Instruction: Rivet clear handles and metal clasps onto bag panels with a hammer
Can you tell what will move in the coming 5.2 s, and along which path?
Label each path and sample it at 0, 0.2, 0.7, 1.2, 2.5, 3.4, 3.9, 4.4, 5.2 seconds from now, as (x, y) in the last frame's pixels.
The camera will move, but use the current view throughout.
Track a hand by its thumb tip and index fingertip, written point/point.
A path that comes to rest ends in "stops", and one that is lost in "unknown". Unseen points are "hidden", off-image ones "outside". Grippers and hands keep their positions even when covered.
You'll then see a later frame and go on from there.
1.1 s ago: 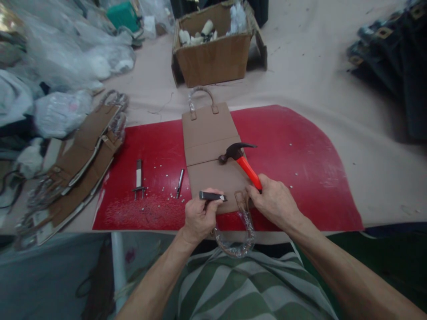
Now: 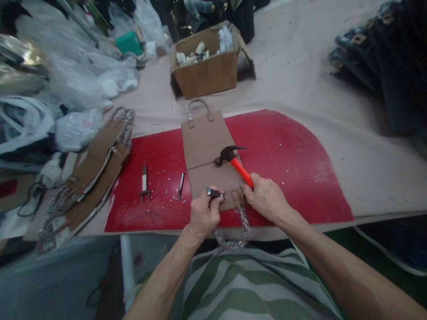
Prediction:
claw hammer with orange and black handle: (244, 174) (244, 174) (273, 156) hidden (243, 174) (243, 176) (242, 176) (244, 174) (277, 190)
flat dark steel punch: (213, 193) (214, 193) (218, 196) (218, 198) (152, 182) stops
thin round metal punch: (181, 185) (181, 185) (181, 185) (181, 185) (181, 178) (207, 191) (210, 191) (217, 196) (220, 194)
left hand: (219, 197)/(222, 192) (219, 197)/(222, 193) (221, 200)/(224, 195) (220, 201)/(223, 196) (181, 180)/(177, 186) (207, 186)/(206, 186) (211, 192)/(212, 192) (217, 199)/(221, 198) (218, 201)/(224, 200)
right hand: (245, 184)/(250, 185) (245, 184)/(249, 185) (274, 184)/(283, 199) unknown

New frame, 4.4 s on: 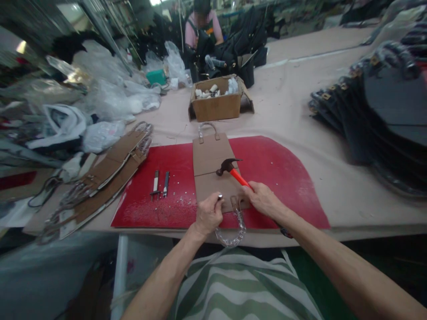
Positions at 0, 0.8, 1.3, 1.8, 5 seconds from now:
claw hammer with orange and black handle: (243, 182) (268, 194) (272, 188) (276, 183) (276, 183)
tan bag panel with handles and metal clasp: (107, 164) (107, 164) (107, 164) (107, 164) (115, 153)
thin round metal punch: (220, 198) (223, 196) (205, 185) (190, 177) (189, 186)
right hand: (245, 184)/(248, 194) (266, 204)/(269, 210) unknown

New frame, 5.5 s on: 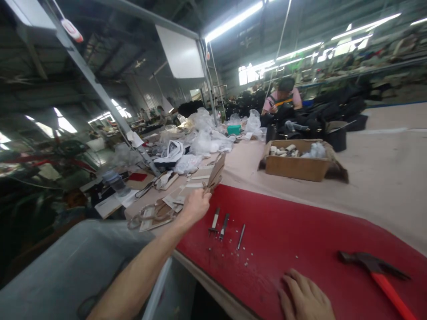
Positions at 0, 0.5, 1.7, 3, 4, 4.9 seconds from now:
tan bag panel with handles and metal clasp: (212, 176) (285, 234) (287, 240) (287, 240) (307, 285) (310, 266)
two-pronged metal punch: (215, 220) (215, 220) (213, 221) (247, 256) (263, 302) (254, 270)
left hand: (217, 199)/(214, 203) outside (216, 230)/(212, 231) (260, 263)/(261, 260) outside (270, 290)/(272, 286)
right hand: (285, 289)/(283, 279) (342, 317)/(336, 302) (305, 311)/(300, 284) (306, 309)/(303, 282) outside outside

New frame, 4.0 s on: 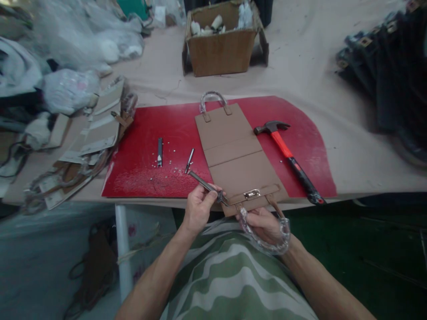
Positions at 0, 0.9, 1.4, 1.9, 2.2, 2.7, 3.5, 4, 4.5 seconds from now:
tan bag panel with handles and metal clasp: (235, 158) (236, 143) (233, 144) (229, 149) (232, 150) (233, 152) (232, 149) (231, 149) (226, 143)
two-pronged metal punch: (206, 186) (190, 169) (191, 171) (196, 170) (193, 171) (193, 171) (195, 169) (197, 166) (197, 159)
left hand: (217, 189)/(219, 188) (203, 175)/(205, 172) (204, 176)/(206, 173) (208, 177)/(210, 174) (204, 176)/(206, 174) (204, 176)/(207, 175) (207, 176)/(210, 175) (208, 174)/(212, 172) (207, 168)/(211, 165)
right hand: (245, 215)/(238, 214) (228, 195)/(224, 196) (225, 190)/(222, 190) (227, 179)/(219, 192) (224, 184)/(221, 188) (226, 190)/(221, 188) (224, 189)/(220, 184) (222, 186)/(218, 184) (222, 188)/(228, 198)

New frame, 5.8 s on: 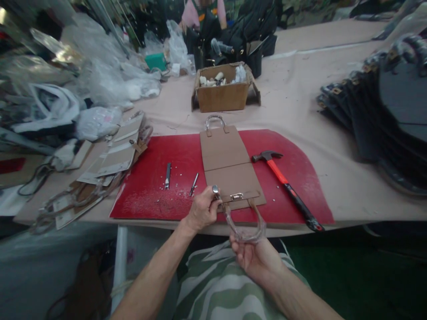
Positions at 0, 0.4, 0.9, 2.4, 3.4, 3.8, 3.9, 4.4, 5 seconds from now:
claw hammer with orange and black handle: (284, 181) (282, 180) (291, 172) (302, 197) stops
two-pronged metal punch: (217, 193) (217, 193) (218, 192) (198, 188) (226, 173) (226, 172) (226, 172) (234, 178) (237, 181)
left hand: (218, 201)/(221, 195) (218, 202)/(222, 197) (219, 201)/(222, 197) (209, 193)/(211, 190) (238, 179)/(239, 178) (237, 179)/(239, 178) (237, 179)/(239, 178) (242, 185)/(244, 182) (243, 189)/(246, 185)
right hand: (239, 235)/(235, 235) (291, 195)/(294, 190) (287, 180)/(290, 193) (257, 199)/(259, 196) (251, 194)/(249, 199) (250, 192)/(249, 198) (250, 191)/(251, 198) (254, 203)/(251, 200) (256, 206)/(255, 206)

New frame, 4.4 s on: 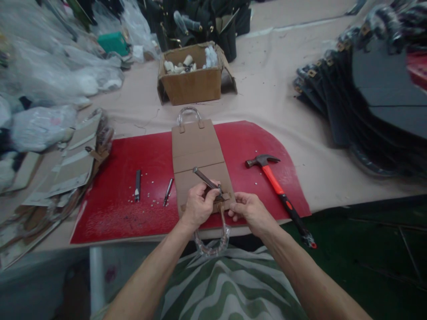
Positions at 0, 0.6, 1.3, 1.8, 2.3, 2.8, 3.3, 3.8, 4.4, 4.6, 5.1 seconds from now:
claw hammer with orange and black handle: (279, 191) (279, 191) (278, 193) (298, 186) outside (270, 180) (274, 188) stops
two-pronged metal punch: (207, 181) (213, 191) (228, 202) (230, 210) (230, 207) (225, 208) (145, 182) (123, 203) stops
left hand: (217, 189)/(219, 184) (218, 192)/(221, 187) (226, 200)/(229, 196) (228, 202)/(231, 200) (227, 202)/(231, 203) (227, 202)/(229, 203) (161, 183)/(161, 190) (190, 209)/(191, 207) (182, 221)/(194, 217) (180, 222)/(192, 213) (160, 186)/(159, 188)
right hand: (229, 207)/(227, 204) (233, 210)/(232, 210) (281, 204)/(283, 200) (295, 188)/(291, 196) (373, 250)/(354, 249) (268, 187)/(266, 183) (227, 204)/(226, 200) (224, 207)/(220, 206) (228, 211)/(219, 211) (227, 208)/(216, 203) (218, 205)/(217, 196)

